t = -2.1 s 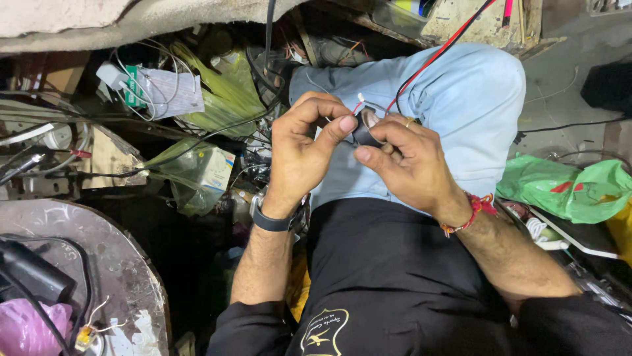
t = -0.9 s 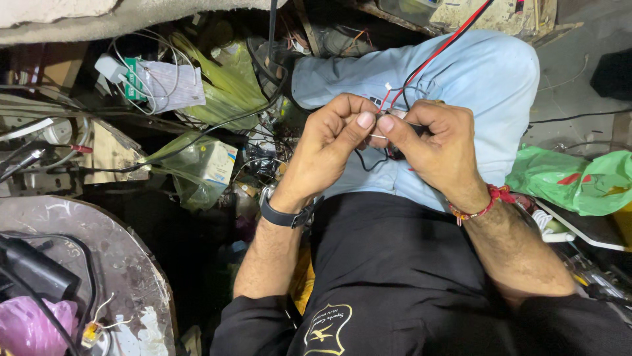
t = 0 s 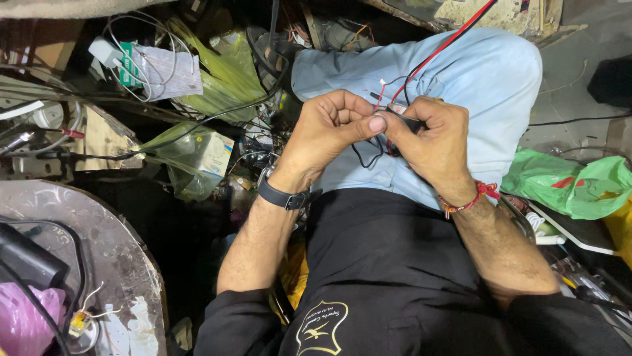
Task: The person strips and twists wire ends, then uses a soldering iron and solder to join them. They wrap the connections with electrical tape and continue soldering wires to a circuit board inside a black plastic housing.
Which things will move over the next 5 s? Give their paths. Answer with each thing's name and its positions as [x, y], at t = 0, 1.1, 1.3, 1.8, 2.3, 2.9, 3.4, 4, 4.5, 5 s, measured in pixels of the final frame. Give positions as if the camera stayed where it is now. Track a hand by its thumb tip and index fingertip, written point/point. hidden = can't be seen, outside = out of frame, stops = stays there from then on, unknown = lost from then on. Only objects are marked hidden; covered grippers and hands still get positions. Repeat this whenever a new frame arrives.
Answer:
black electrical tape roll: [406, 119] [407, 147] [406, 149] [403, 142] [388, 133] [400, 138] [412, 130] [416, 134] [394, 135] [406, 132]
thin spliced wire with white connector: [377, 109] [375, 138] [372, 143] [374, 131] [375, 116] [379, 137] [383, 125] [383, 125] [380, 126] [385, 130]
left hand: [377, 121]/[372, 112] [375, 148]/[370, 151] [373, 156]/[366, 158] [377, 140]/[371, 141] [373, 119]/[367, 126] [385, 162]/[378, 130] [375, 129]/[376, 119] [375, 132]/[373, 117] [371, 123]/[370, 115] [379, 138]/[380, 118]
right hand: [381, 117]/[404, 129] [381, 150]/[410, 158] [381, 154]/[410, 161] [380, 148]/[405, 152] [381, 139]/[396, 149] [382, 137]/[393, 140] [389, 129]/[396, 143] [391, 128]/[406, 146] [384, 140]/[401, 141] [391, 135]/[404, 145]

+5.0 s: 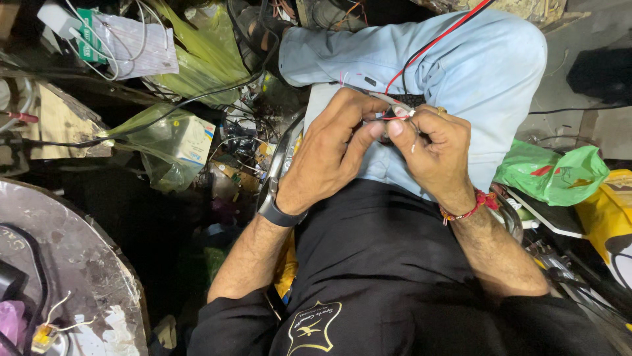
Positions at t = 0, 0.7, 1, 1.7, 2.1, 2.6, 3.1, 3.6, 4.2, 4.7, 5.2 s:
black electrical tape roll: [405, 121] [398, 54] [403, 50] [394, 48] [387, 34] [409, 32] [409, 33] [379, 46] [385, 32] stops
thin spliced wire with white connector: [384, 119] [352, 46] [357, 27] [347, 27] [353, 26] [384, 44] [377, 45] [355, 30] [360, 26] [363, 55] [370, 68]
left hand: [379, 128]/[382, 106] [352, 68]/[352, 50] [354, 48]/[348, 27] [356, 47]/[348, 41] [339, 37]/[342, 40] [367, 68]/[377, 55] [373, 73]/[368, 47] [349, 43]/[345, 37] [347, 42]/[354, 28] [359, 81]/[347, 9] [352, 91]/[344, 4]
right hand: [389, 123]/[402, 135] [378, 84]/[400, 80] [373, 85]/[404, 78] [363, 81]/[393, 82] [362, 66]/[383, 67] [391, 50]/[406, 64] [380, 50]/[407, 59] [363, 76]/[384, 36] [367, 60]/[380, 44] [388, 62]/[395, 52] [385, 66]/[395, 51]

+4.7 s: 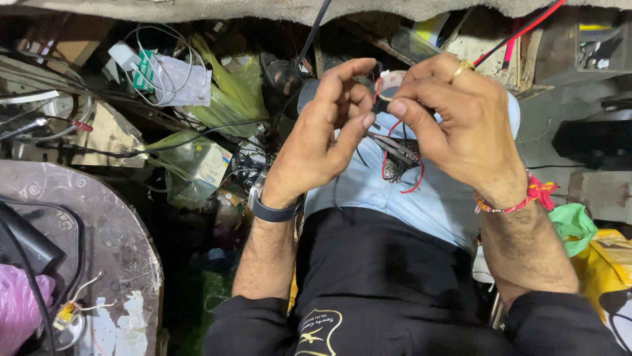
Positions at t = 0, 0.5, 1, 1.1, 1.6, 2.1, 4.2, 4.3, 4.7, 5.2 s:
black electrical tape roll: [391, 86] [390, 87] [395, 89] [394, 91] [394, 98] [398, 107] hidden hidden hidden hidden
thin spliced wire with white connector: [375, 100] [380, 110] [379, 97] [378, 94] [380, 88] [384, 94] [393, 112] [401, 118] [408, 121] [439, 122]
left hand: [371, 119]/[365, 67] [365, 127]/[363, 64] [377, 108]/[367, 100] [374, 102]/[364, 97] [370, 97]/[369, 94] [377, 99]/[376, 98] [382, 115]/[388, 115] [390, 119]/[396, 120] [403, 134]/[405, 128] [448, 146]/[432, 115]

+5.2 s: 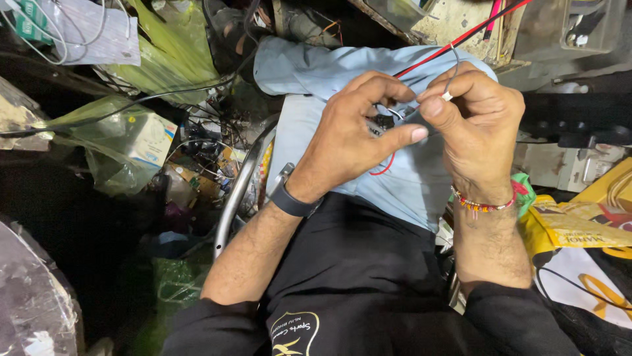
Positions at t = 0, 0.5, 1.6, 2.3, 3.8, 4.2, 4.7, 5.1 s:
thin spliced wire with white connector: [415, 107] [415, 102] [403, 96] [415, 114] [414, 127] [397, 130] [382, 154] [375, 158]
left hand: [423, 136]/[408, 98] [409, 118]/[397, 110] [401, 123]/[400, 112] [403, 132]/[402, 74] [408, 124]/[400, 116] [379, 149]/[385, 137] [374, 165]/[363, 161] [371, 165]/[359, 163]
right hand: [425, 101]/[431, 107] [424, 97]/[436, 106] [419, 102]/[416, 89] [439, 114]/[435, 101] [413, 139]/[423, 127] [403, 138]/[408, 139] [422, 127]/[428, 133] [386, 160]/[395, 144]

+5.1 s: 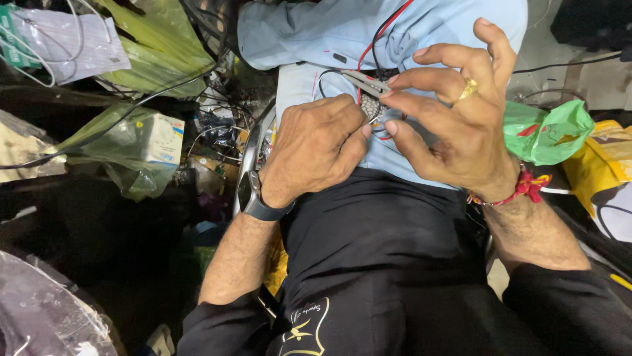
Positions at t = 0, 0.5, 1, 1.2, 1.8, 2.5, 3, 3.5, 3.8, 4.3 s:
thin spliced wire with white connector: [371, 122] [386, 115] [375, 116] [376, 118] [375, 97] [375, 98] [385, 106] [385, 114] [376, 114] [380, 119]
left hand: [368, 130]/[354, 131] [367, 120]/[361, 121] [367, 124]/[367, 116] [368, 127]/[370, 119] [367, 105]/[373, 93] [363, 109]/[373, 109] [376, 116]/[380, 109] [384, 126]/[382, 118] [377, 125]/[369, 119] [371, 129]/[369, 118]
right hand: [385, 122]/[391, 101] [412, 110]/[410, 86] [391, 118]/[395, 108] [393, 119]/[395, 109] [388, 112]/[401, 102] [399, 116]/[406, 107] [391, 118]/[398, 113] [388, 123]/[397, 119] [387, 124]/[396, 106] [392, 122]/[401, 119]

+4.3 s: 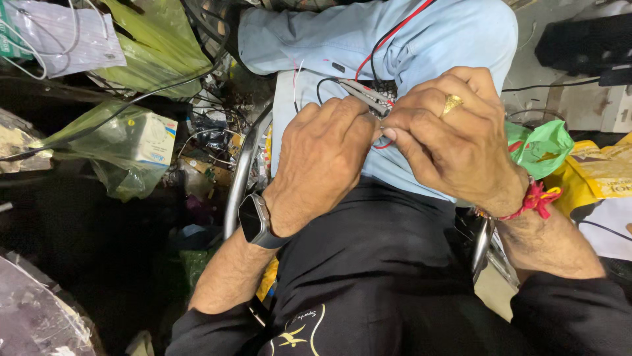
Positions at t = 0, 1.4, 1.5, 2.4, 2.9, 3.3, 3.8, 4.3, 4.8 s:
thin spliced wire with white connector: [379, 128] [380, 136] [378, 136] [386, 131] [385, 140] [384, 139] [388, 147] [392, 149] [390, 144]
left hand: [370, 137]/[369, 125] [384, 142]/[377, 134] [386, 142]/[378, 133] [379, 144]/[381, 134] [380, 150]/[380, 139] [378, 156]/[378, 148] [383, 153]/[382, 145] [384, 157]/[384, 150] [381, 151]/[382, 141]
right hand: [391, 130]/[400, 128] [399, 133]/[396, 127] [405, 124]/[394, 124] [396, 131]/[403, 127] [392, 139]/[389, 131] [388, 153]/[394, 147] [396, 146]/[398, 137] [396, 144]/[402, 146] [400, 140]/[401, 136]

